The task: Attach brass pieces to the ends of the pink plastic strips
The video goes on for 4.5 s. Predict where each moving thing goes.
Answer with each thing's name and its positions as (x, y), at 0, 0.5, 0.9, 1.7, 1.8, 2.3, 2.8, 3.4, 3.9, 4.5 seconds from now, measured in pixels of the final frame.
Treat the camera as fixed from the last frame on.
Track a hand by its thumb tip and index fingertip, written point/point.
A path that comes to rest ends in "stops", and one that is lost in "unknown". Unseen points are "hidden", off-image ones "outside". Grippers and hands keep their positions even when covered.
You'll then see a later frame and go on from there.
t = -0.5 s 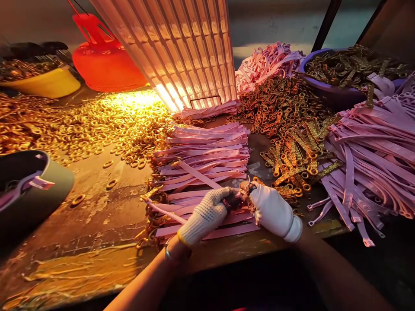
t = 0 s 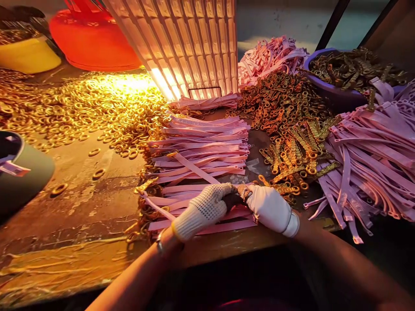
pink plastic strip: (200, 172) (197, 188) (186, 189) stops
bunch of brass rings: hidden hidden (222, 203) (236, 199) (234, 199) (231, 202) hidden hidden (232, 204) hidden
brass link piece: (241, 192) (256, 194) hidden hidden hidden hidden hidden hidden hidden hidden
brass link piece: hidden hidden (265, 178) (249, 177) (247, 180) (247, 184) (251, 185) (252, 186) (251, 190) (250, 189)
left hand: (237, 197)/(240, 199) (190, 200)/(194, 195) (230, 174)/(245, 174) (240, 175)/(247, 178) (237, 173)/(245, 178) (238, 182)/(245, 173) (248, 184)/(249, 177) (245, 180)/(249, 174) (250, 180)/(248, 188) (249, 183)/(255, 182)
right hand: (249, 194)/(247, 197) (264, 189)/(258, 182) (274, 187)/(264, 186) (239, 188)/(237, 173) (238, 188)/(238, 174) (243, 184)/(244, 174) (251, 180)/(250, 170) (249, 184)/(247, 169) (251, 188)/(248, 173) (252, 198)/(242, 178)

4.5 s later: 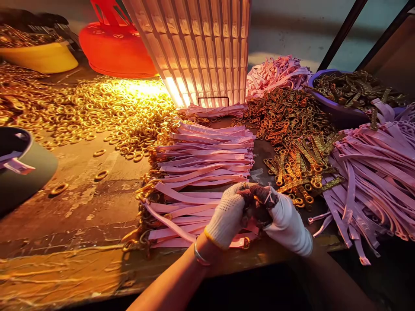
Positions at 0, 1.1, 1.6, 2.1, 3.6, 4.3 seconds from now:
pink plastic strip: hidden hidden hidden hidden (207, 149) (202, 176)
bunch of brass rings: hidden (241, 211) (232, 198) hidden hidden (217, 211)
brass link piece: (257, 200) (259, 199) (266, 197) (263, 202) hidden (250, 188)
left hand: (255, 194)/(261, 193) (254, 186)/(255, 185) (236, 184)/(243, 181) (261, 192)/(258, 194) (239, 155)/(241, 153) (237, 183)/(229, 197)
right hand: (258, 210)/(251, 189) (258, 196)/(256, 182) (271, 184)/(268, 178) (262, 190)/(260, 182) (246, 212)/(243, 213) (258, 198)/(245, 195)

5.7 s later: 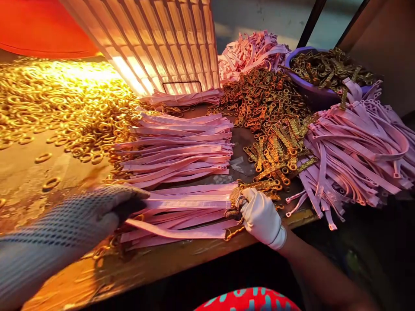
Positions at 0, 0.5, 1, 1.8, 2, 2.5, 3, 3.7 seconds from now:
pink plastic strip: (185, 201) (167, 199) stops
brass link piece: (239, 199) (253, 191) hidden hidden hidden hidden hidden hidden
brass link piece: hidden (260, 170) (229, 188) (230, 187) (229, 203) (239, 192) (241, 183) (244, 162)
right hand: (245, 201)/(239, 199) (269, 175)/(263, 180) (235, 196)/(220, 187) (229, 195)/(219, 180) (232, 210)/(213, 200) (229, 209)/(241, 217) (230, 194)/(233, 199) (243, 177)/(241, 180)

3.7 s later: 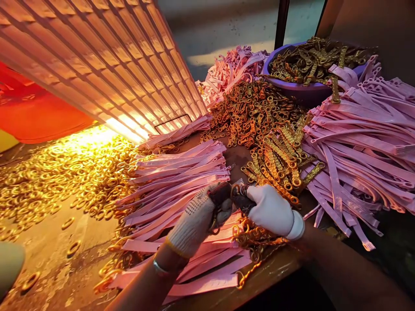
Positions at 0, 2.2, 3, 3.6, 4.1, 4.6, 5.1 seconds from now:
pink plastic strip: hidden (167, 215) (172, 218) (193, 223) (165, 247) stops
brass link piece: (240, 189) (195, 246) (201, 249) (240, 229) (244, 226) (250, 223) hidden
left hand: (231, 184)/(226, 203) (193, 237)/(196, 250) (208, 240)/(210, 254) (151, 241)/(158, 243) unknown
right hand: (243, 206)/(243, 208) (226, 236)/(219, 233) (232, 237)/(227, 233) (264, 222)/(259, 228) (260, 228)/(250, 215) unknown

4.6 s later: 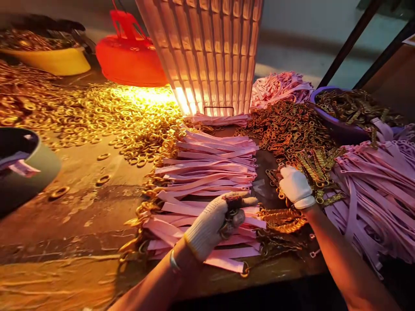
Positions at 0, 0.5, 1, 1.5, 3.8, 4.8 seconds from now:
bunch of brass rings: (228, 226) (233, 227) (238, 227) hidden hidden hidden
brass link piece: hidden (269, 184) (258, 194) (257, 190) (266, 214) (227, 201)
left hand: (244, 196)/(253, 199) (245, 202)/(253, 197) (247, 195)/(245, 177) (250, 201)/(256, 194) unknown

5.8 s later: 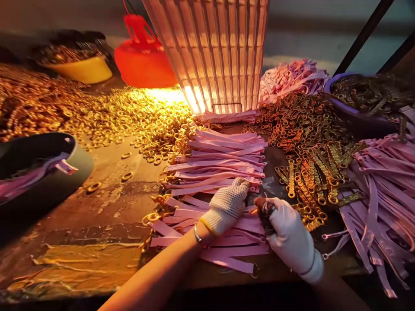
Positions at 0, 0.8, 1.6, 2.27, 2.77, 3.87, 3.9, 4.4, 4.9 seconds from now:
pink plastic strip: (211, 187) (205, 202) (210, 204) (214, 200) (214, 200) hidden hidden hidden hidden
brass link piece: (258, 207) (247, 212) (259, 211) (279, 214) (282, 209) hidden hidden hidden hidden
brass link piece: hidden hidden hidden hidden (285, 178) (254, 193) (253, 196) (256, 204) (258, 210)
left hand: (242, 191)/(250, 187) (243, 208)/(240, 225) (253, 216)/(254, 229) (237, 209)/(244, 203) unknown
right hand: (274, 225)/(257, 206) (261, 221)/(256, 221) (270, 224)/(266, 220) (287, 216)/(280, 211) (286, 182)/(279, 179) (246, 204)/(246, 196) (247, 204)/(245, 197) (255, 212)/(239, 204) (258, 221)/(262, 221)

